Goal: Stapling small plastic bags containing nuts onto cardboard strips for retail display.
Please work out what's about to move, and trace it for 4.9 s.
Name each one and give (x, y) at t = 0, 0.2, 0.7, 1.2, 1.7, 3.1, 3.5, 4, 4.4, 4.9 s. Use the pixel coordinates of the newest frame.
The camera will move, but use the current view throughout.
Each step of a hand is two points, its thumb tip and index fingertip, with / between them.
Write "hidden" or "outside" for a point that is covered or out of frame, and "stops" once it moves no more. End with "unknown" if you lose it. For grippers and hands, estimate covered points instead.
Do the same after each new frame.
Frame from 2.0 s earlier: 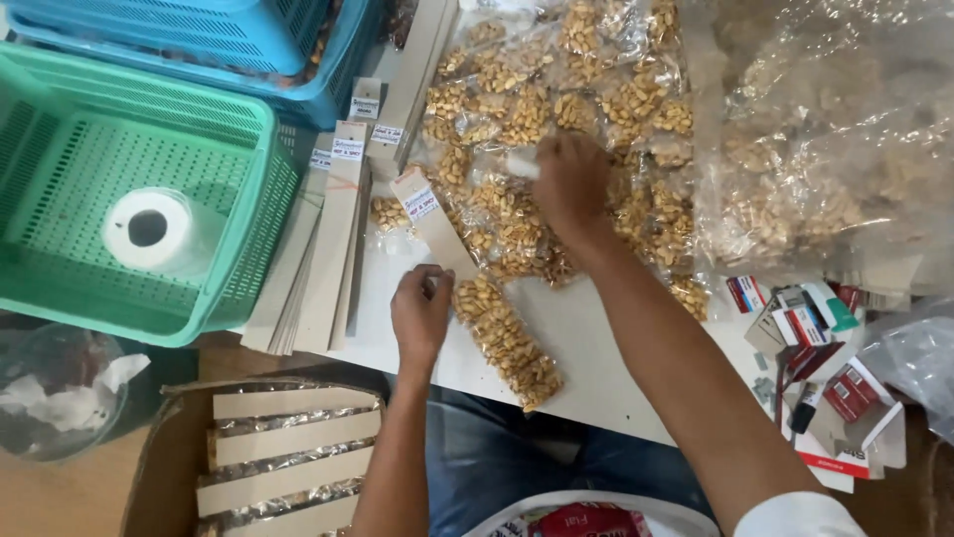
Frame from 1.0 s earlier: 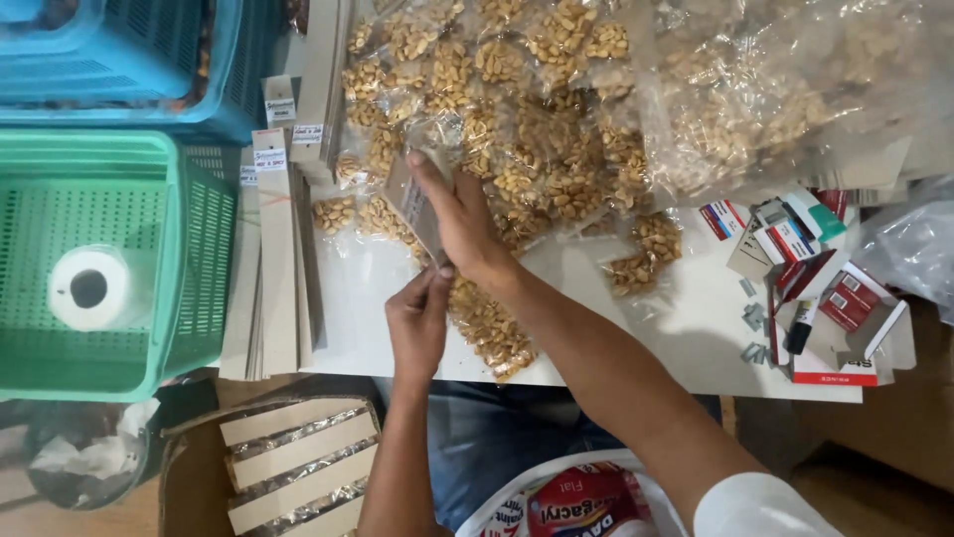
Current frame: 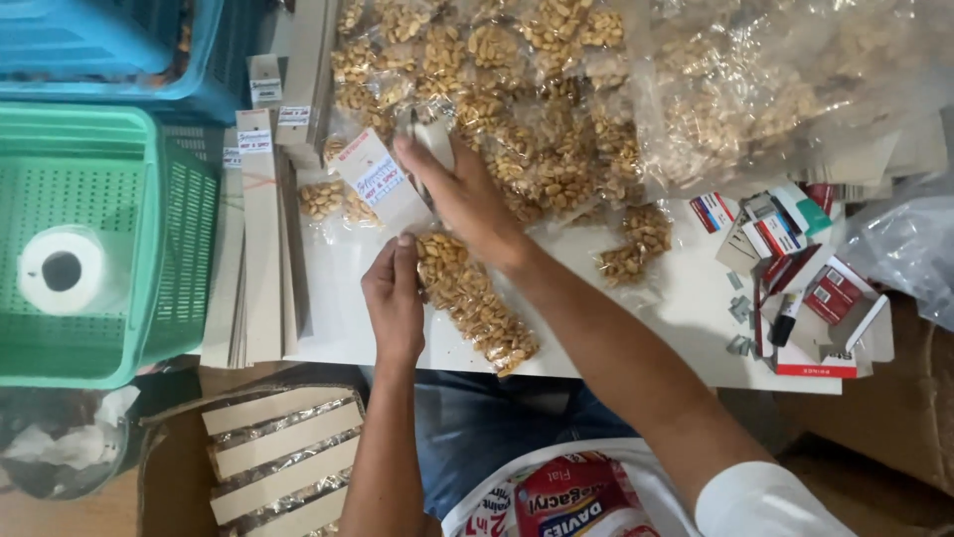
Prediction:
white stapler: (432, 145) (442, 163) (507, 151) (444, 129) (477, 193) (494, 283) (503, 280) (489, 284) (494, 282) (498, 280)
cardboard strip full of nut bags: (432, 257) (455, 261) (437, 255) (447, 259) (427, 312) hidden hidden hidden hidden hidden
open cardboard box: (256, 459) (256, 459) (256, 459) (256, 459) (256, 459) (267, 521) outside outside outside outside
small bag of nuts: (452, 280) (472, 291) (454, 280) (464, 288) hidden hidden hidden hidden hidden hidden
small bag of nuts: (440, 257) (461, 275) (439, 255) (456, 266) hidden hidden hidden hidden hidden hidden
small bag of nuts: hidden hidden (505, 188) (445, 240) (449, 331) hidden hidden hidden hidden hidden
left hand: (406, 237)/(432, 255) (442, 247)/(457, 248) (402, 216)/(402, 200) (409, 225)/(439, 237) (401, 316)/(416, 348) (174, 428)/(144, 426) (141, 478)/(150, 492) outside outside/(379, 524) (241, 380)/(254, 361)
right hand: (389, 151)/(396, 163) (421, 129)/(408, 160) (483, 177)/(487, 153) (413, 143)/(417, 149) (450, 203)/(465, 214) (481, 287)/(486, 265) (492, 280)/(487, 261) (478, 284)/(480, 271) (480, 280)/(480, 270) (484, 278)/(484, 267)

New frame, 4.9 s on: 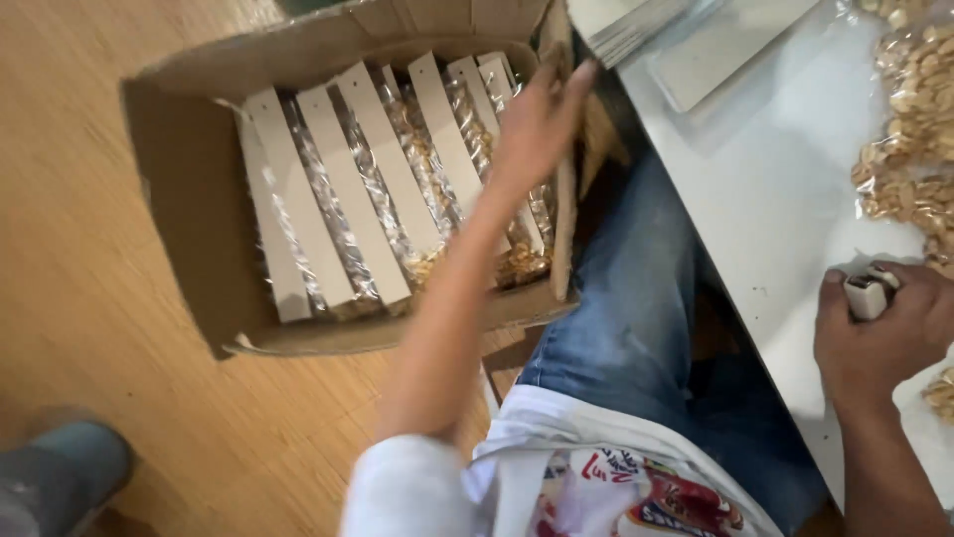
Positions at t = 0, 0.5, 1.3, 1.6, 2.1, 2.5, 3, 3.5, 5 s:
white stapler: (866, 294) (853, 295) (828, 292) (851, 300) (898, 306) (878, 305) (850, 306) (854, 329) (941, 254)
open cardboard box: (358, 186) (345, 195) (441, 192) stops
left hand: (579, 82)/(563, 69) (357, 371)/(377, 340) (908, 88)/outside outside outside outside outside (846, 163)/(910, 176) (819, 208)/(837, 115)
right hand: (841, 271)/(882, 271) (830, 276)/(876, 272) (804, 296)/(870, 279) (827, 302)/(886, 280) (896, 303)/(925, 288) (870, 298)/(905, 285) (832, 302)/(883, 297) (862, 313)/(892, 306) (917, 242)/outside

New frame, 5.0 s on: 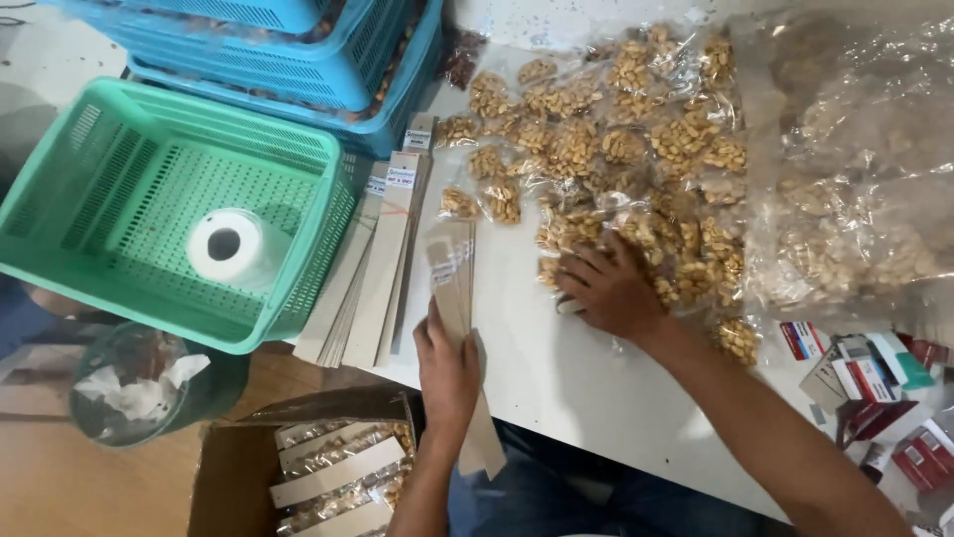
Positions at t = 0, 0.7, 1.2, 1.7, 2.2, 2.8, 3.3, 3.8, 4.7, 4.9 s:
white stapler: (571, 303) (492, 212) (469, 115) (476, 155) (441, 184) (604, 181) (624, 134) (493, 286) (584, 337) (583, 400)
stack of labelled cardboard strips: (462, 346) (453, 330) (454, 299) (457, 298) (454, 309) (444, 325) (447, 300) (453, 326) (471, 393) (471, 393)
small bag of nuts: hidden hidden hidden hidden hidden hidden hidden hidden (555, 333) (588, 328)
left hand: (473, 340)/(431, 304) (479, 333)/(442, 294) (480, 325)/(443, 290) (478, 328)/(441, 292) (480, 329)/(441, 293) (482, 333)/(445, 294) (482, 330)/(443, 294) (481, 334)/(442, 296) (484, 451)/(445, 429) (475, 462)/(452, 434)
right hand: (557, 306)/(560, 282) (503, 221)/(483, 201) (484, 134)/(467, 114) (505, 171)/(467, 162) (451, 200)/(456, 180) (575, 197)/(588, 169) (611, 155)/(610, 118) (508, 290)/(491, 265) (584, 335)/(585, 319) (600, 370)/(592, 371)

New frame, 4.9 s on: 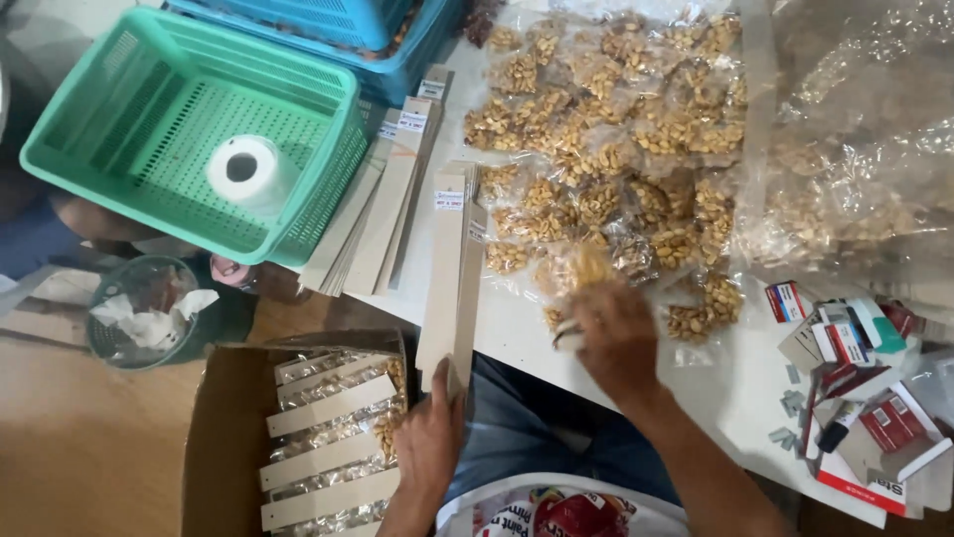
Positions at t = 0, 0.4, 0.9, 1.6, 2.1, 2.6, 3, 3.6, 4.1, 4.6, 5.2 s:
white stapler: (568, 336) (580, 315) (532, 287) (551, 219) (508, 255) (566, 231) (589, 201) (527, 280) (555, 237) (547, 253) (531, 259)
long labelled cardboard strip: (444, 280) (449, 246) (448, 145) (441, 120) (506, 154) (388, 158) (421, 152) (473, 141) (499, 138) (534, 164) (446, 150)
small bag of nuts: (578, 268) (555, 282) (495, 320) (493, 296) (476, 300) (464, 303) (481, 305) (494, 313) hidden hidden hidden
small bag of nuts: hidden hidden hidden hidden hidden hidden hidden (543, 320) (525, 300) (524, 311) (498, 311)
left hand: (462, 392)/(442, 363) (429, 366)/(436, 360) (468, 289)/(498, 274) (486, 264)/(493, 253) (488, 305)/(467, 278) (447, 282)/(455, 289) (465, 284)/(475, 273) (490, 273)/(505, 271) (519, 264)/(522, 295) (521, 294)/(532, 301) (480, 274)/(483, 264)
right hand: (587, 309)/(579, 308) (573, 312)/(580, 296) (524, 298)/(521, 268) (511, 237)/(512, 228) (493, 231)/(501, 221) (544, 251)/(548, 221) (598, 218)/(596, 190) (543, 282)/(525, 259) (528, 245)/(540, 226) (555, 199)/(537, 234) (533, 276)/(522, 245)

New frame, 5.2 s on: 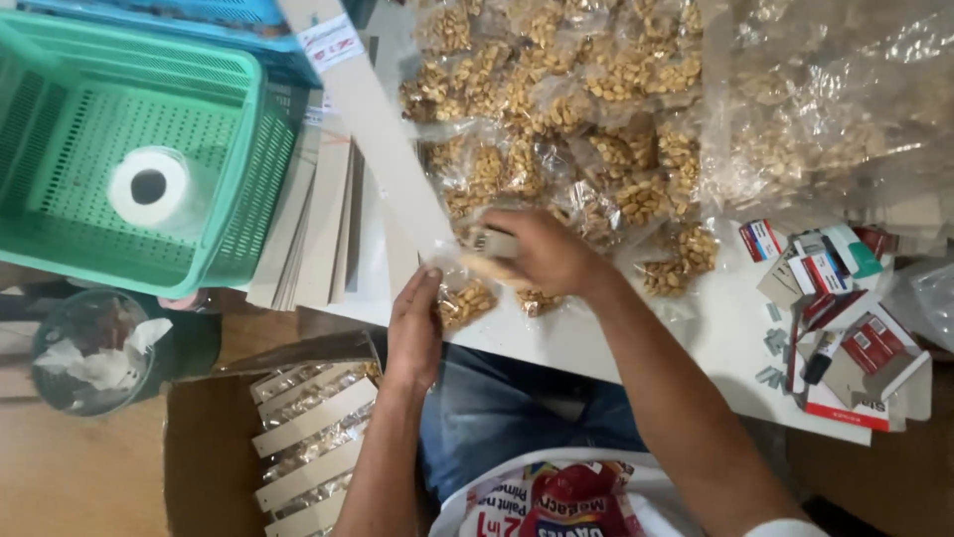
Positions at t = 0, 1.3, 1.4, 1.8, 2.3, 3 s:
white stapler: (493, 242) (520, 317) (510, 326) (544, 358) (491, 345) (519, 243)
long labelled cardboard strip: (377, 134) (385, 183) (382, 183) (399, 193) (426, 168) (478, 185)
small bag of nuts: (493, 267) (473, 308) (473, 307) (478, 319) hidden hidden
small bag of nuts: (538, 300) (527, 274) (524, 275) (541, 306) (468, 292) (522, 325)
left hand: (440, 268)/(444, 254) (441, 275)/(441, 261) (440, 273)/(440, 260) (432, 286)/(438, 272) (436, 272)/(469, 272) (512, 296)/(515, 285)
right hand: (497, 259)/(481, 227) (510, 291)/(522, 288) (501, 295)/(513, 292) (542, 326)/(549, 326) (474, 328)/(484, 312) (523, 201)/(501, 225)

